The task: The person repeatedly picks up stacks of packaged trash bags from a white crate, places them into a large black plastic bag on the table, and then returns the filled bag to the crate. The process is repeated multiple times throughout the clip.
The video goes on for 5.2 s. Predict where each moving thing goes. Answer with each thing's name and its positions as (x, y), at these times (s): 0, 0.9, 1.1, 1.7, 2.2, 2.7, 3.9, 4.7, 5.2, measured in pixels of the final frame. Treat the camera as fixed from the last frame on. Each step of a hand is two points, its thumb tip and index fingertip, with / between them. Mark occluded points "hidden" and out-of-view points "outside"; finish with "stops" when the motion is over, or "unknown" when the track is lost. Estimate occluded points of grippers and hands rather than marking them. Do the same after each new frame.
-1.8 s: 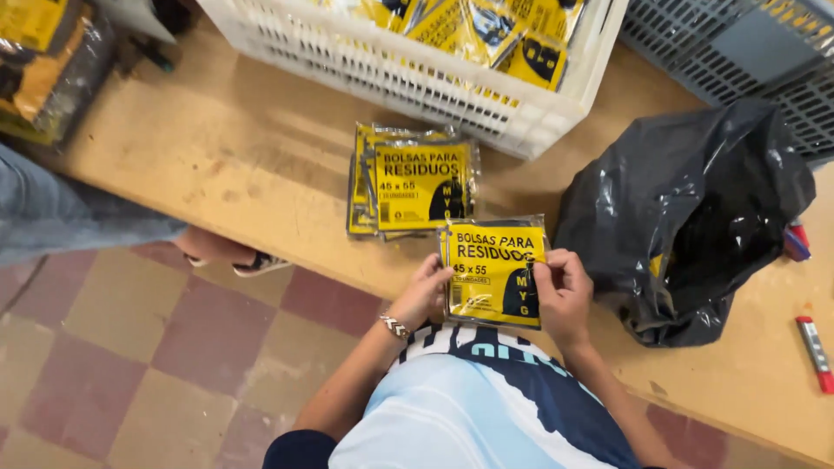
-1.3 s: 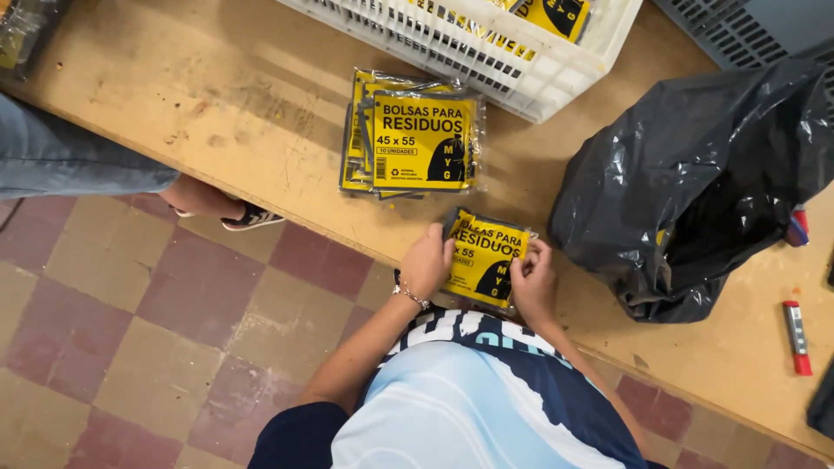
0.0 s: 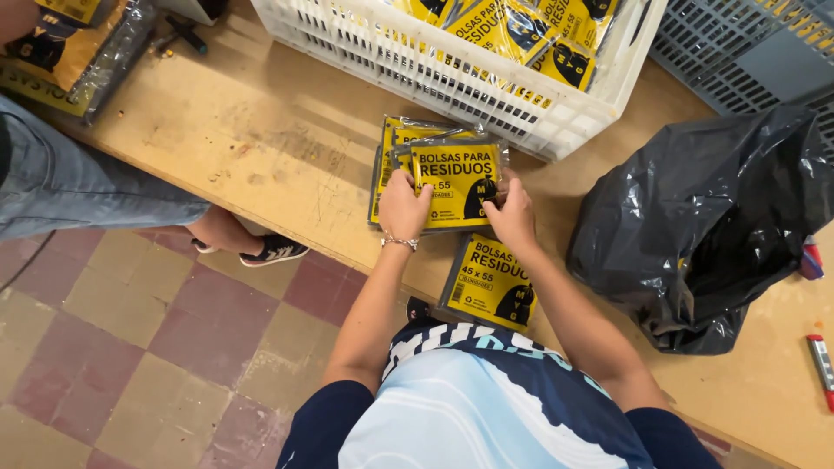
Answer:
yellow trash bag pack: (456, 184) (474, 178) (507, 174) (507, 293) (501, 286) (490, 286) hidden hidden hidden
yellow trash bag pack: hidden (456, 180) (456, 180) (456, 180) (456, 180) (445, 184) (500, 276) (493, 282) hidden
yellow trash bag pack: hidden hidden hidden hidden hidden hidden (440, 163) (459, 169) (508, 271)
left hand: (430, 188)/(414, 185) (459, 188)/(454, 171) (479, 201)/(480, 190) (480, 270)/(469, 256) (472, 258)/(454, 243) (425, 194)/(403, 188) (453, 223)/(432, 214) (428, 160)/(415, 142) (478, 261)/(466, 252)
right hand: (483, 205)/(503, 173) (484, 200)/(502, 177) (506, 181)/(524, 170) (542, 295)/(552, 309) (528, 290)/(542, 287) (475, 195)/(489, 177) (522, 287)/(541, 284) (478, 192)/(494, 163) (535, 275)/(542, 278)

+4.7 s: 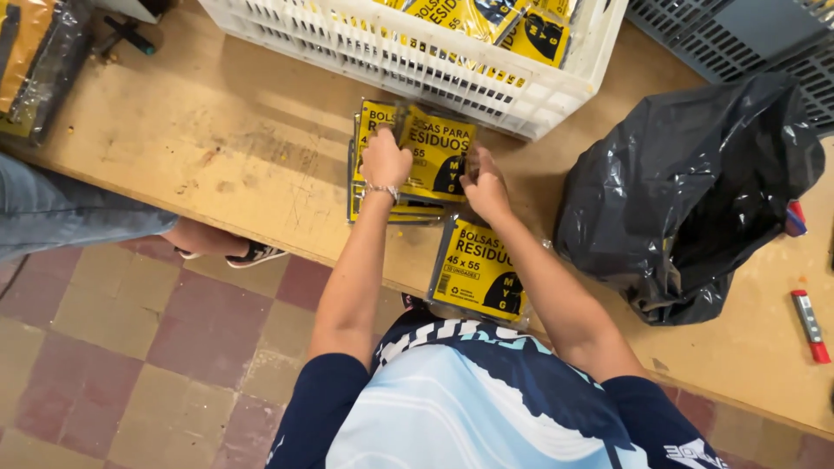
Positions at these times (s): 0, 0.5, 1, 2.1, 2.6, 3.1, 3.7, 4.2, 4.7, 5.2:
stack of yellow trash bag packs: (482, 270) (482, 270) (482, 270) (482, 270) (473, 277) (482, 274) (492, 278) (471, 317) (720, 371) (695, 247)
yellow trash bag pack: (437, 156) (495, 262) (476, 269) (476, 269) hidden hidden hidden hidden hidden hidden
yellow trash bag pack: hidden (404, 142) (409, 146) (425, 156) (480, 267) (496, 272) hidden hidden hidden hidden
left hand: (404, 150)/(389, 131) (463, 253)/(451, 245) (387, 145)/(360, 137) (403, 152)/(396, 146) (443, 244)/(440, 240) (464, 247)/(449, 217) (423, 287)/(406, 283) (438, 328)/(441, 318) (741, 377)/(648, 309) (703, 233)/(659, 231)
right hand: (459, 179)/(473, 147) (522, 262)/(530, 264) (493, 250)/(504, 233) (448, 164)/(475, 144) (523, 268)/(526, 288) (509, 276)/(531, 269) (477, 268)/(502, 215) (482, 312)/(489, 281) (796, 390)/(738, 312) (724, 231)/(689, 227)

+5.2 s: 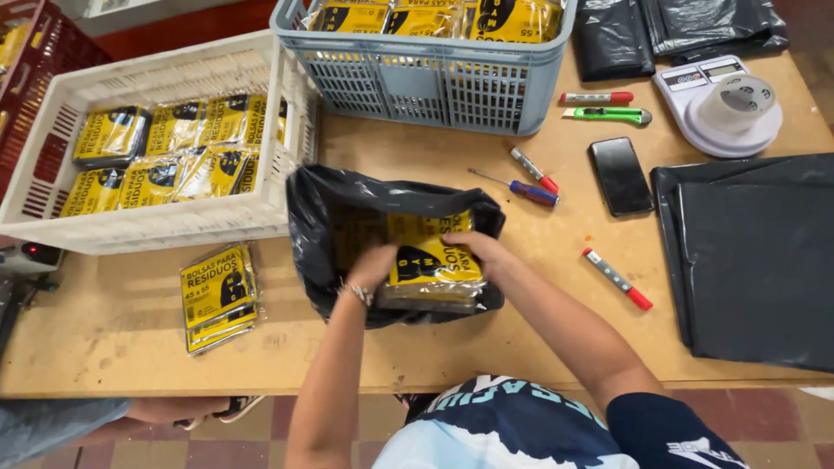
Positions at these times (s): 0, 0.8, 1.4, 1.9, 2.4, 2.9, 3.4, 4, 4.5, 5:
large black plastic bag: (384, 241) (416, 256) (420, 220) (401, 220) (406, 238) (405, 224) (429, 238) (441, 221) (437, 185) (454, 213)
stack of yellow trash bag packs: (433, 258) (447, 256) (440, 248) (402, 250) hidden hidden hidden hidden hidden hidden
left hand: (399, 249)/(395, 258) (485, 334)/(490, 319) (464, 266)/(455, 243) (426, 241)/(437, 223) (353, 251)/(343, 234) (299, 278)/(276, 267) (354, 259)/(347, 222) (340, 192)/(341, 196) (406, 249)/(397, 195) (370, 281)/(368, 249)
right hand: (440, 236)/(440, 241) (447, 249)/(467, 228) (494, 183)/(493, 163) (439, 170)/(431, 148) (464, 300)/(446, 245) (530, 251)/(560, 231) (475, 243)/(490, 182) (516, 181)/(517, 177) (488, 242)/(471, 200) (501, 263)/(491, 226)

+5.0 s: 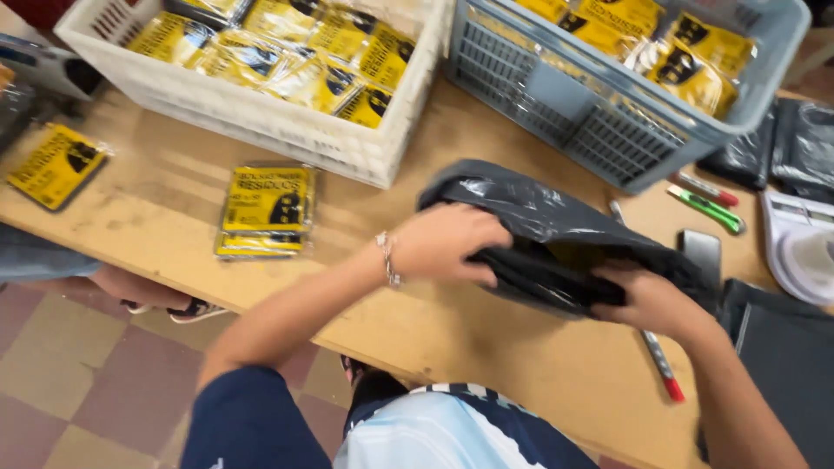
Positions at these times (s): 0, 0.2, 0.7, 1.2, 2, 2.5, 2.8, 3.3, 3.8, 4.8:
stack of yellow trash bag packs: (208, 8) (208, 8) (208, 8) outside outside (233, 95) (328, 241) (356, 285) (362, 289) (375, 289)
left hand: (491, 283)/(500, 249) (359, 281)/(373, 267) (215, 247)/(213, 250) (94, 56)/(93, 51) (121, 86)/(121, 95) (208, 270)/(219, 249) (274, 269)/(278, 263) (332, 274)/(320, 256) (326, 291)/(317, 287) (350, 288)/(346, 285)
right hand: (595, 312)/(593, 271) (504, 277)/(490, 264) (229, 30)/(248, 33) outside/(267, 7) outside (249, 124)/(264, 122) (318, 268)/(340, 261) (361, 336)/(365, 329) (397, 300)/(409, 293) (409, 282)/(421, 268)

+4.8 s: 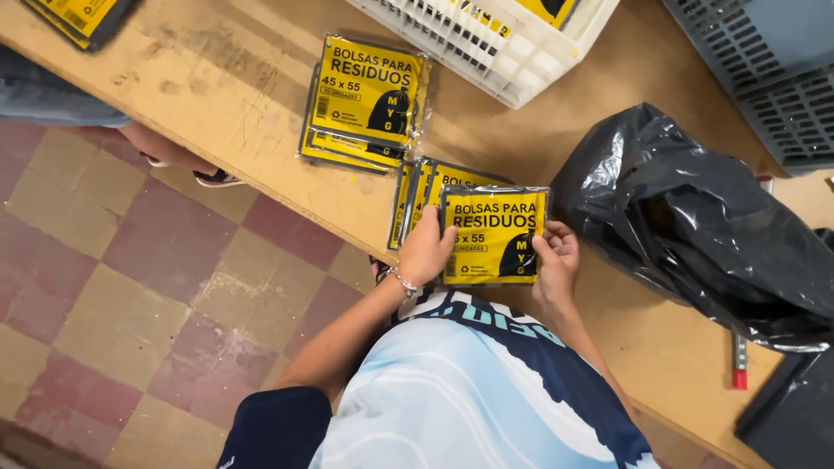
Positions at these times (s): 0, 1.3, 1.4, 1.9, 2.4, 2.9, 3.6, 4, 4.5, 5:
stack of yellow trash bag packs: (485, 234) (465, 221) (471, 222) (469, 220) (467, 221) (471, 226) (460, 224) (440, 222) stops
yellow trash bag pack: (369, 89) (369, 89) (369, 89) (369, 89) (369, 89) (369, 89) (369, 89) (376, 91) (388, 99) (405, 100)
left hand: (455, 226)/(447, 219) (443, 208)/(424, 197) (448, 206)/(428, 188) (448, 205)/(428, 187) (443, 207)/(419, 181) (447, 214)/(423, 189) (434, 211)/(409, 187) (353, 92)/(316, 84) (356, 94)/(332, 73) (370, 98)/(365, 87)
right hand: (528, 236)/(546, 224) (500, 228)/(508, 219) (503, 227)/(512, 220) (491, 224)/(506, 215) (488, 229)/(506, 211) (488, 227)/(507, 210) (466, 227)/(495, 209) (480, 202)/(514, 173) (417, 130)/(427, 110) (423, 120)/(446, 94)

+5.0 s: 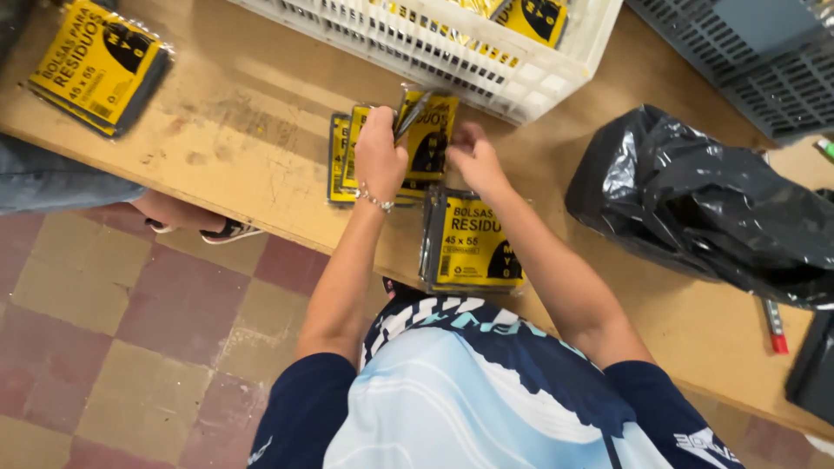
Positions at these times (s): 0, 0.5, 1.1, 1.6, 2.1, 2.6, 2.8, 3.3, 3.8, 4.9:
large black plastic bag: (704, 206) (704, 206) (704, 206) (704, 206) (704, 206) (704, 206) (704, 206) (704, 206) (704, 206) (662, 163)
stack of yellow trash bag packs: (474, 241) (480, 241) (455, 235) (457, 232) (476, 244) (472, 259) (478, 273) (494, 287) (744, 273) (680, 179)
yellow trash bag pack: (427, 134) (485, 237) (467, 234) hidden hidden hidden hidden hidden hidden hidden
left hand: (398, 138)/(394, 129) (459, 228)/(444, 225) (447, 223)/(424, 202) (447, 219)/(419, 199) (484, 219)/(472, 179) (501, 247)/(470, 228) (492, 260)/(468, 236) (513, 295)/(481, 255) (821, 312)/(766, 251) (728, 149)/(698, 138)
right hand: (447, 149)/(462, 122) (524, 243)/(531, 247) (515, 228)/(508, 231) (680, 254)/(674, 257) (548, 313)/(541, 320) (477, 274)/(460, 297) (489, 277)/(481, 303) (512, 313)/(507, 305) (750, 305)/(733, 273) (710, 192)/(695, 185)

